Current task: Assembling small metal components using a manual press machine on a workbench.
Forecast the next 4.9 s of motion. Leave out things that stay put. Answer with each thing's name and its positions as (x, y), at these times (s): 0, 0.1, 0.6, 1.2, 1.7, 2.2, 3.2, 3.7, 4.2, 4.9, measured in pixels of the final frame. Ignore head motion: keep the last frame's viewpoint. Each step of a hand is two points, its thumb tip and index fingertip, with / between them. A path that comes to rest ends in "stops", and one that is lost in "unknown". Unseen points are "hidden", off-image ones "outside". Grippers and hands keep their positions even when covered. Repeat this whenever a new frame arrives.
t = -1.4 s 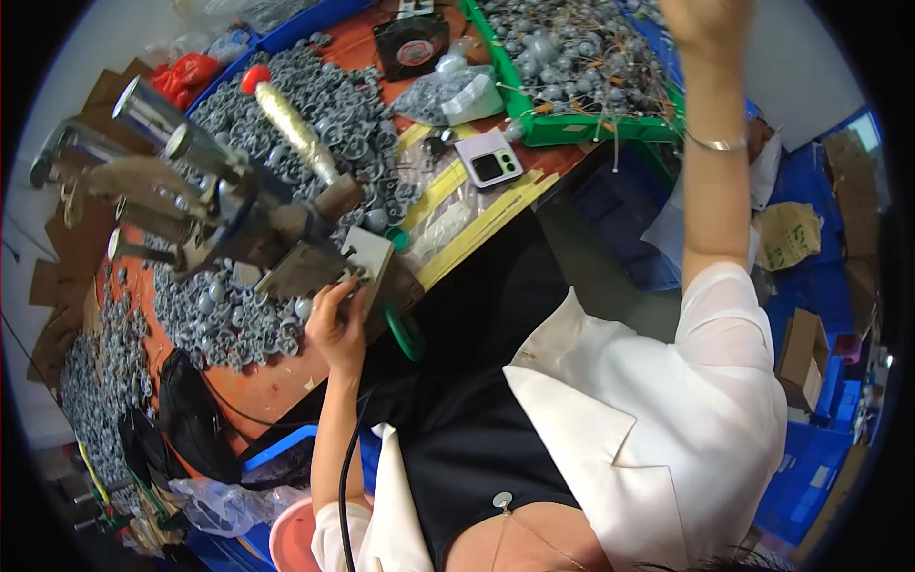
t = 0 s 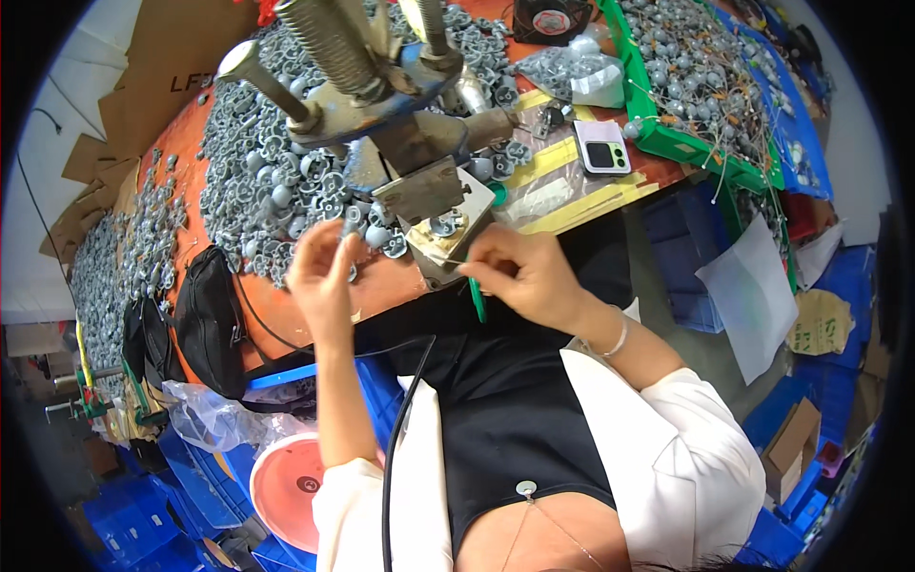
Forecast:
press lever with red ball knob: (463, 83) (463, 83) (463, 83) (463, 83) (463, 83) (463, 83) (603, 296) (467, 79) stops
thin cable with gray ball end: (440, 260) (431, 260) (432, 265) (472, 276) (461, 247) (446, 244) (468, 247) (471, 268) hidden hidden
thin cable with gray ball end: hidden hidden hidden hidden hidden hidden hidden hidden (710, 30) (618, 255)
gray plastic cap: (350, 229) (374, 239) (413, 258) (443, 250) (466, 231) (443, 225) (438, 237) (435, 244) hidden hidden
left hand: (355, 238)/(345, 223) (371, 250)/(379, 239) (394, 252)/(409, 249) (432, 272)/(424, 245) (417, 259)/(388, 230) (441, 242)/(430, 226) (449, 243)/(443, 230) (369, 257)/(392, 269) (171, 217)/(145, 216) (421, 245)/(417, 224)
right hand: (472, 268)/(482, 263) (453, 268)/(469, 264) (456, 269)/(474, 267) (470, 247)/(460, 258) (461, 246)/(463, 239) (454, 238)/(458, 212) (529, 298)/(565, 284) (702, 92)/(706, 106) (730, 11)/(711, 15) (604, 281)/(588, 295)

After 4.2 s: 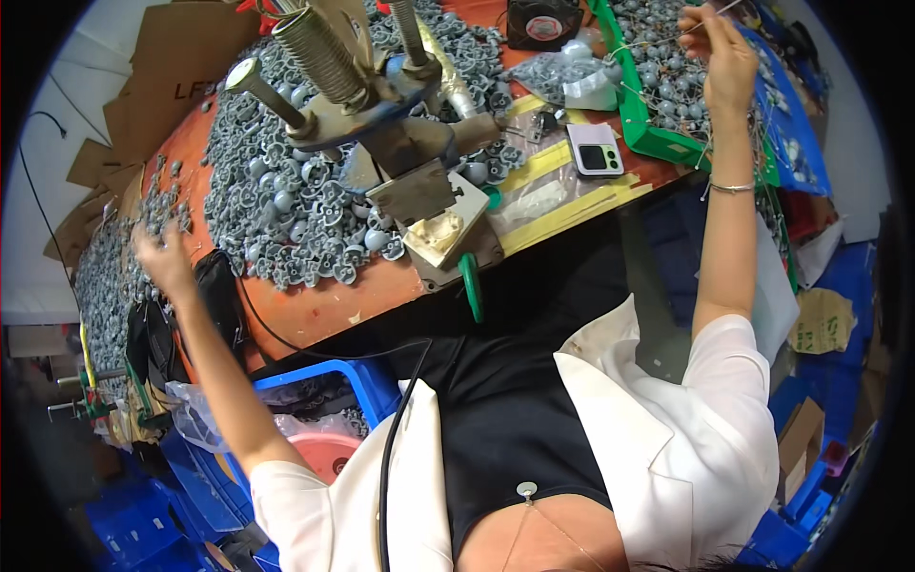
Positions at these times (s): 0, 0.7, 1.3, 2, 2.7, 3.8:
thin cable with gray ball end: (693, 27) (597, 244) (491, 275) (442, 251) (461, 256) (441, 236)
gray plastic half shell: hidden (413, 231) (436, 226) (436, 226) (436, 226) hidden
gray plastic cap: hidden hidden hidden (391, 246) (451, 252) (437, 220)
left hand: (173, 217)/(148, 216) (414, 243)/(409, 223) (269, 235)/(265, 213) (393, 255)/(388, 238) (453, 264)/(448, 244) (429, 236)/(423, 218)
right hand: (714, 6)/(694, 12) (582, 269)/(570, 285) (506, 305)/(504, 301) (467, 260)/(476, 260) (467, 258)/(474, 263) (451, 233)/(463, 231)

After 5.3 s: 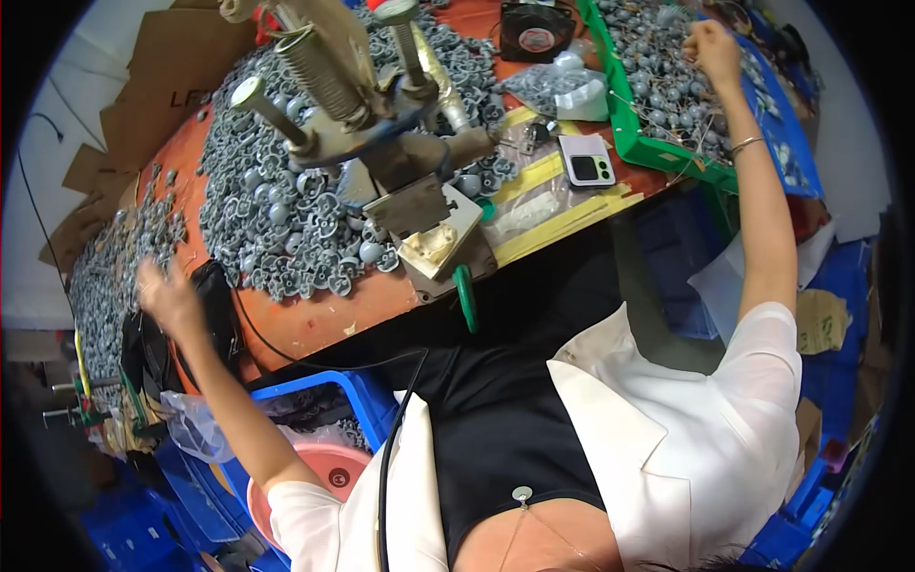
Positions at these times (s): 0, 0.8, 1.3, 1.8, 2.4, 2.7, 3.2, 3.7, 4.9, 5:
press lever with red ball knob: (445, 83) (445, 83) (445, 83) (445, 83) (445, 83) (445, 83) (445, 83) (445, 83) (547, 279) (547, 275)
thin cable with gray ball end: hidden (587, 165) (485, 266) (477, 289) (415, 275) (416, 276) (468, 277) (439, 256) hidden hidden
gray plastic half shell: hidden (402, 244) (417, 241) (424, 240) (424, 240) (424, 240) (424, 240) hidden hidden hidden
gray plastic cap: hidden hidden hidden hidden (367, 250) (382, 260) (454, 245) (435, 247) hidden hidden
left hand: (173, 256)/(153, 255) (407, 254)/(394, 236) (428, 251)/(411, 237) (228, 249)/(215, 243) (359, 257)/(353, 229) (385, 269)/(371, 237) (388, 287)/(395, 280) (430, 274)/(420, 257) (440, 251)/(431, 236) (438, 251)/(428, 236)
right hand: (696, 23)/(690, 29) (616, 141)/(589, 122) (500, 256)/(489, 253) (504, 298)/(498, 300) (434, 279)/(448, 301) (428, 284)/(444, 310) (445, 256)/(444, 268) (431, 258)/(439, 248) (545, 278)/(571, 232) (556, 248)/(574, 197)

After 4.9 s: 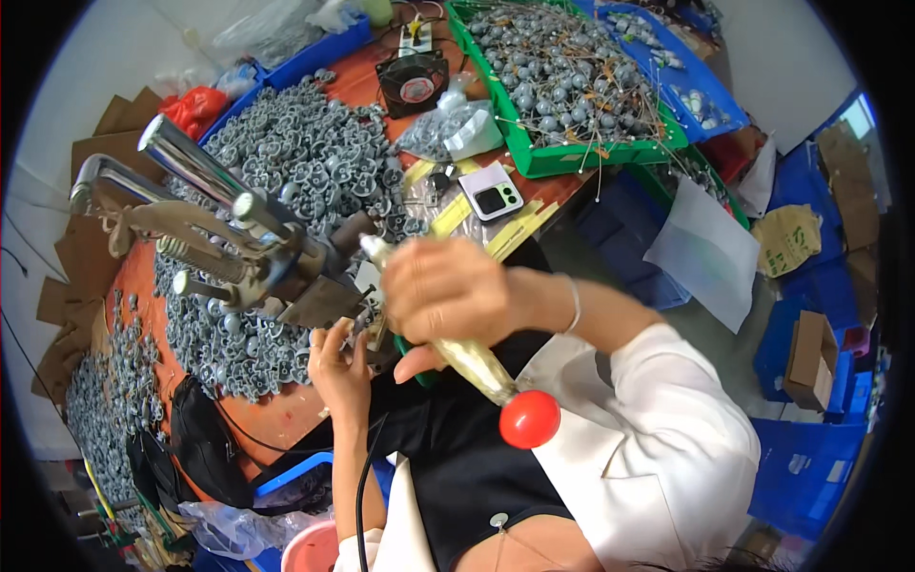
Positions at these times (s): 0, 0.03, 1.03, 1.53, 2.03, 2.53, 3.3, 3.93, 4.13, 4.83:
press lever with red ball knob: (455, 340) (455, 336) (289, 231) stops
thin cable with gray ball end: hidden hidden hidden hidden hidden (444, 318) (411, 356) (403, 354) (398, 362) (344, 349)
gray plastic half shell: hidden hidden hidden (197, 313) (200, 318) (211, 319) (286, 356) (339, 329) (332, 333) (332, 333)
left hand: (362, 336)/(350, 325) (361, 337)/(348, 326) (198, 339)/(185, 334) (216, 322)/(199, 308) (200, 320)/(190, 308) (208, 316)/(209, 305) (315, 348)/(294, 326) (361, 332)/(353, 322) (322, 337)/(316, 328) (314, 351)/(308, 341)
right hand: (405, 368)/(420, 322) (406, 341)/(411, 292) outside outside outside (512, 297)/(489, 294) (435, 345)/(430, 345) (420, 350)/(406, 355) (418, 355)/(402, 357) (360, 350)/(369, 344)

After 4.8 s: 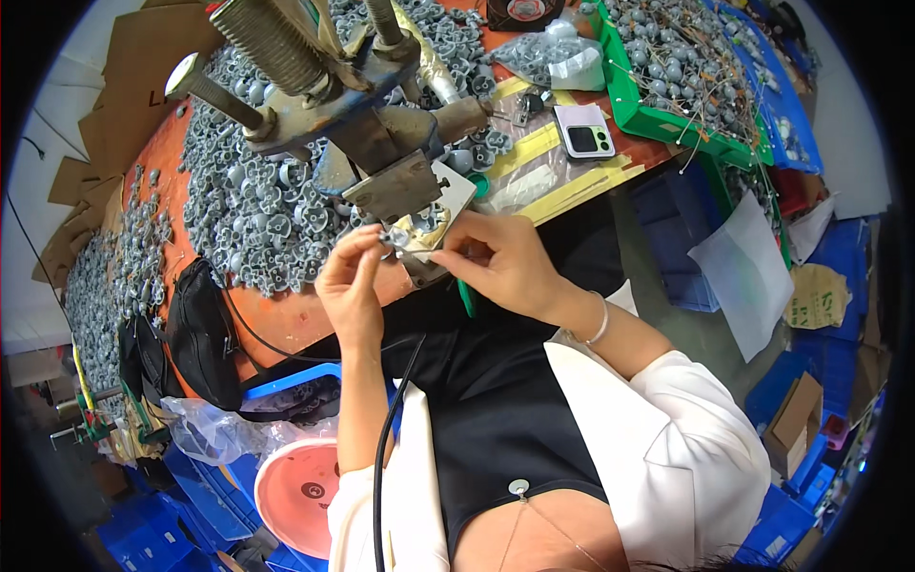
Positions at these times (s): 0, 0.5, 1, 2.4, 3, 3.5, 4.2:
press lever with red ball knob: (432, 69) (432, 69) (432, 69) (432, 69) (432, 69) (435, 36) (403, 26)
thin cable with gray ball end: (425, 252) (429, 265) (461, 277) (447, 261) (437, 241) (453, 238) hidden
gray plastic cap: (392, 239) (413, 262) (435, 274) (430, 260) (430, 223) hidden hidden
left hand: (376, 248)/(372, 235) (414, 273)/(392, 246) (407, 280)/(410, 271) (414, 268)/(394, 240) (427, 239)/(414, 226) (437, 243)/(429, 220) (450, 284)/(455, 301)
right hand: (445, 257)/(459, 252) (436, 270)/(453, 267) (454, 253)/(453, 263) (448, 254)/(436, 242) (444, 242)/(455, 238) (430, 22)/(416, 8) outside

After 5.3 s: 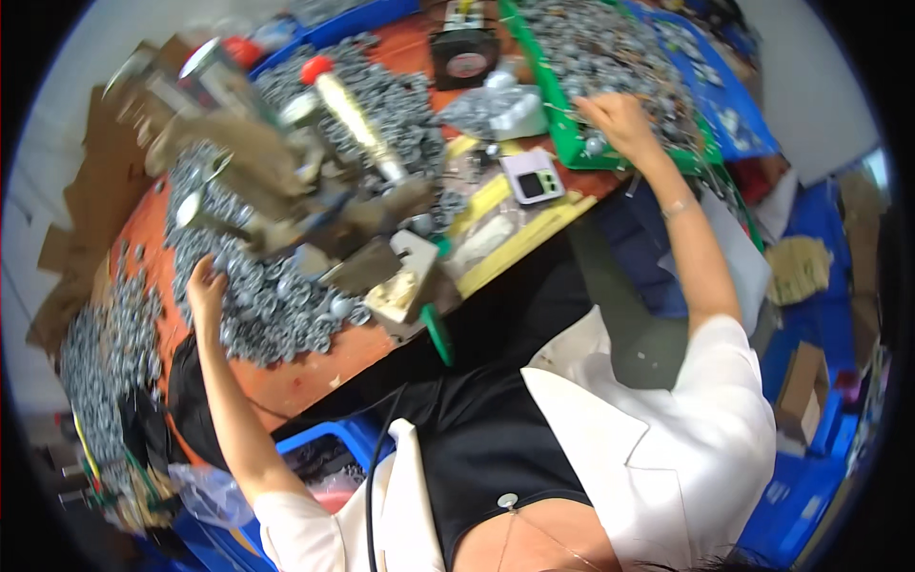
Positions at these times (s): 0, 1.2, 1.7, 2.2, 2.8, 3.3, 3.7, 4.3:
thin cable with gray ball end: (589, 122) (560, 176) (490, 281) (431, 322) (395, 330) (397, 331) (411, 326) (436, 306)
gray plastic cap: hidden hidden hidden hidden (359, 316) (375, 328) (403, 330) (429, 288)
left hand: (224, 270)/(216, 255) (406, 296)/(393, 284) (331, 318)/(333, 293) (226, 285)/(216, 279) (355, 324)/(347, 310) (383, 338)/(371, 319) (395, 337)/(386, 326) (342, 330)/(329, 310)
right hand: (583, 115)/(597, 114) (578, 213)/(561, 222) (498, 311)/(488, 318) (461, 329)/(458, 331) (420, 332)/(428, 332) (414, 333)/(426, 330) (414, 325)/(426, 335) (422, 292)/(421, 289)

